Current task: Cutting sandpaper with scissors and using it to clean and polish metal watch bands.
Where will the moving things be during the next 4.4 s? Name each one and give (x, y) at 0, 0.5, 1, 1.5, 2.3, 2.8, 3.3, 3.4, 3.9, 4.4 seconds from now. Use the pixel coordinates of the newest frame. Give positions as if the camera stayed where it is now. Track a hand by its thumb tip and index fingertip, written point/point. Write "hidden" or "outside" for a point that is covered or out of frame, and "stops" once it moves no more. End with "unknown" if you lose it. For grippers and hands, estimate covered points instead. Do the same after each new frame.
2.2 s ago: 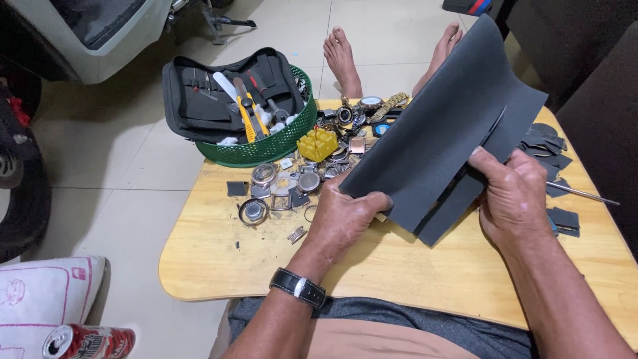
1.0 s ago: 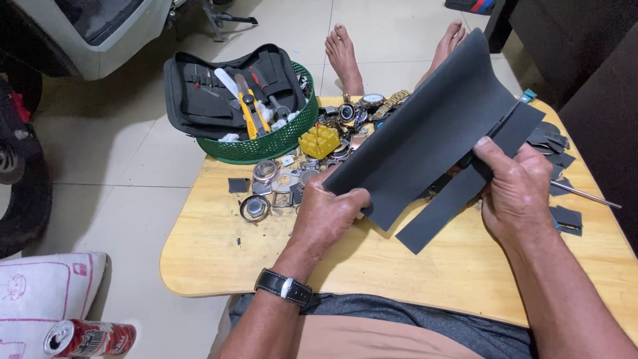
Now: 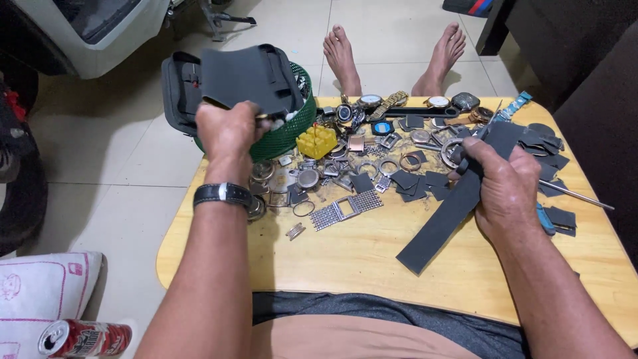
black scissors: (477, 142) (477, 139) (488, 136) (500, 133) (460, 189) (455, 188) (443, 199) stops
dark gray sandpaper strip: (459, 201) (457, 202) (448, 193) (421, 181) (408, 181) (404, 176) (413, 175) stops
left hand: (253, 109)/(240, 108) (224, 107)/(169, 91) (435, 182)/(412, 168) (397, 192)/(395, 197) (396, 186)/(405, 186) (393, 181)/(404, 181) (402, 185)/(404, 194) stops
right hand: (472, 142)/(477, 144) (472, 140)/(476, 142) (467, 135)/(472, 138) (502, 122)/(501, 129) (459, 196)/(451, 197) (458, 198)/(455, 207) (447, 208)/(439, 213) stops

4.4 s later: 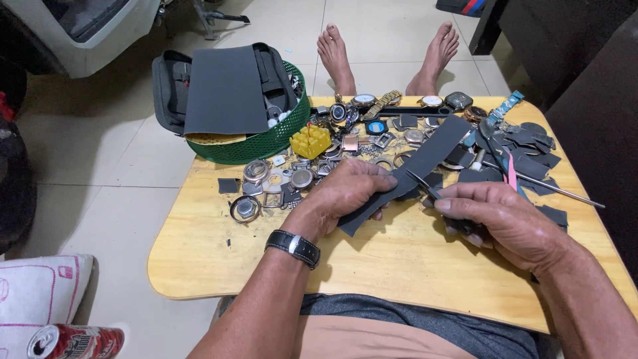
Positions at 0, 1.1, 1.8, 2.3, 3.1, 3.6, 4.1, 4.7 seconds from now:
black scissors: (437, 196) (435, 203) (434, 203) (436, 190) (441, 197) (429, 195) (426, 196) (422, 194)
dark gray sandpaper strip: (407, 176) (407, 185) (386, 204) (388, 211) (393, 158) (406, 171) (407, 170) (407, 176)
left hand: (392, 184)/(397, 193) (393, 193)/(394, 202) (396, 196)/(393, 205) (408, 191)/(398, 204) (379, 167)/(383, 178) (392, 180)/(389, 190) (391, 180)/(390, 191) (393, 184)/(391, 197)
right hand: (444, 205)/(434, 209) (442, 213)/(433, 214) (438, 215)/(435, 218) (444, 200)/(429, 196) (448, 200)/(436, 208) (434, 199)/(429, 208) (433, 200)/(430, 211) (426, 199)/(422, 205)

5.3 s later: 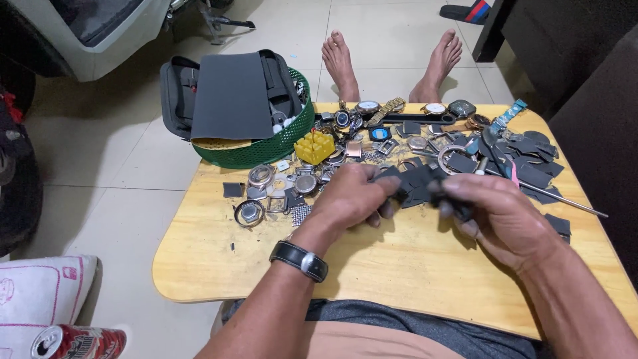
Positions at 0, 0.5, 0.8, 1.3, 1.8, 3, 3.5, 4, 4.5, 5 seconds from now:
black scissors: (447, 197) (481, 168) (490, 167) (489, 167) (480, 171) (454, 197) (452, 198) stops
dark gray sandpaper piece: (459, 188) (459, 188) (467, 189) (464, 186) (456, 177) (432, 171) (433, 172) (429, 178) (423, 184) (415, 176)
left hand: (395, 186)/(394, 195) (408, 167)/(398, 146) (444, 201)/(442, 187) (441, 188)/(443, 183) (445, 172)/(431, 174) (408, 172)/(411, 177) (407, 173)/(412, 178) (412, 179)/(412, 190) (412, 182)/(412, 191) (402, 171)/(406, 181)
right hand: (450, 185)/(438, 192) (489, 172)/(469, 171) (498, 170)/(479, 171) (493, 171)/(484, 178) (479, 178)/(471, 168) (460, 196)/(450, 208) (456, 201)/(449, 208) (452, 198)/(447, 211) (450, 199)/(446, 211) (454, 191)/(443, 207)

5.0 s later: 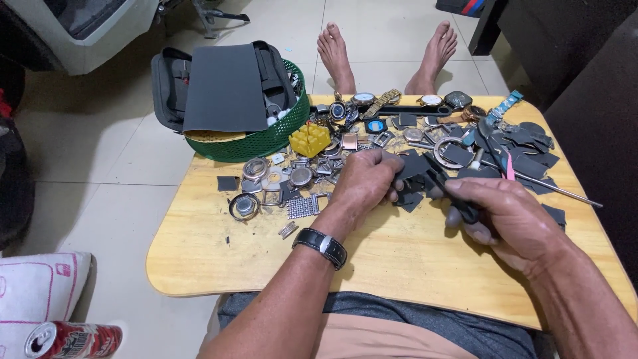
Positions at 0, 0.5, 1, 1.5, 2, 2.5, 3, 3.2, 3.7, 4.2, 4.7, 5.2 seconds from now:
black scissors: (447, 185) (449, 176) (493, 134) (492, 140) (491, 147) stops
dark gray sandpaper piece: (413, 167) (415, 168) (416, 168) (414, 164) (411, 155) (408, 146) stops
small yellow-backed sandpaper square: (449, 173) (449, 173) (449, 173) (449, 173) (461, 155) (449, 151) (429, 173) (429, 176) (425, 187) (421, 188) (416, 192) (420, 184)
left hand: (399, 162)/(403, 172) (403, 168)/(407, 167) (405, 168)/(409, 168) (403, 165)/(407, 161) (386, 148)/(392, 156) (412, 176)/(414, 162) (407, 184)/(416, 185) (409, 188)/(414, 184) (412, 192)/(420, 181) (420, 195)/(421, 180) (419, 199)/(410, 163) (417, 189)/(418, 184)
right hand: (452, 181)/(440, 198) (438, 166)/(433, 153) (484, 140)/(508, 120) (471, 151)/(465, 146) (461, 174)/(460, 171) (444, 166)/(444, 169) (429, 184)/(431, 177) (428, 185)/(430, 185) (428, 190)/(429, 174) (437, 189)/(432, 180) (431, 189)/(428, 194) (435, 186)/(428, 193)

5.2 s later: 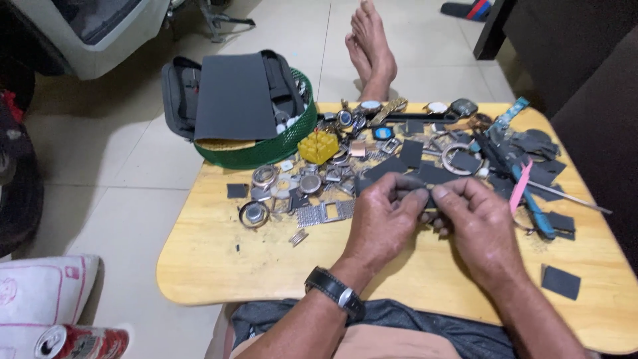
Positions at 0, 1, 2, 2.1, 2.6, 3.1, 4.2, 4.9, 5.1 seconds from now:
left hand: (422, 198)/(422, 192) (413, 195)/(416, 191) (378, 171)/(378, 165) (342, 163)/(342, 157) (341, 175)/(338, 172) (322, 155)/(305, 132) (335, 167)/(335, 155) (332, 156)/(326, 151) (324, 135)/(323, 136)
right hand: (439, 194)/(432, 201) (430, 190)/(426, 195) (431, 183)/(428, 189) stops

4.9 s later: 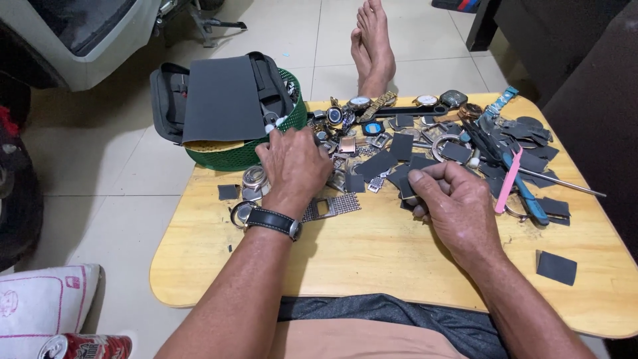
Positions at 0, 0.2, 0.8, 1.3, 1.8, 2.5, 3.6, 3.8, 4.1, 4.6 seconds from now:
small yellow-backed sandpaper square: (409, 186) (408, 186) (425, 180) (425, 175) (424, 177) (423, 182) (426, 178) (422, 179) (418, 186) (414, 178)
metal-band wristwatch: hidden hidden (392, 160) (410, 207) (415, 203) (417, 196) (420, 196) (416, 197) (418, 196) (411, 196)
left hand: (319, 154)/(313, 149) (310, 133)/(309, 134) (381, 155)/(387, 156) (417, 193)/(418, 184) (409, 194)/(418, 171) (415, 199)/(419, 193) (418, 203)/(425, 192) (413, 200)/(422, 189) stops
right hand: (416, 176)/(416, 179) (415, 175)/(417, 177) (433, 168)/(432, 171) (434, 164)/(435, 168) (434, 172)/(433, 169) (423, 172)/(439, 153) (431, 169)/(439, 160) (419, 174)/(429, 158) (413, 175)/(425, 155) (418, 166)/(419, 158)

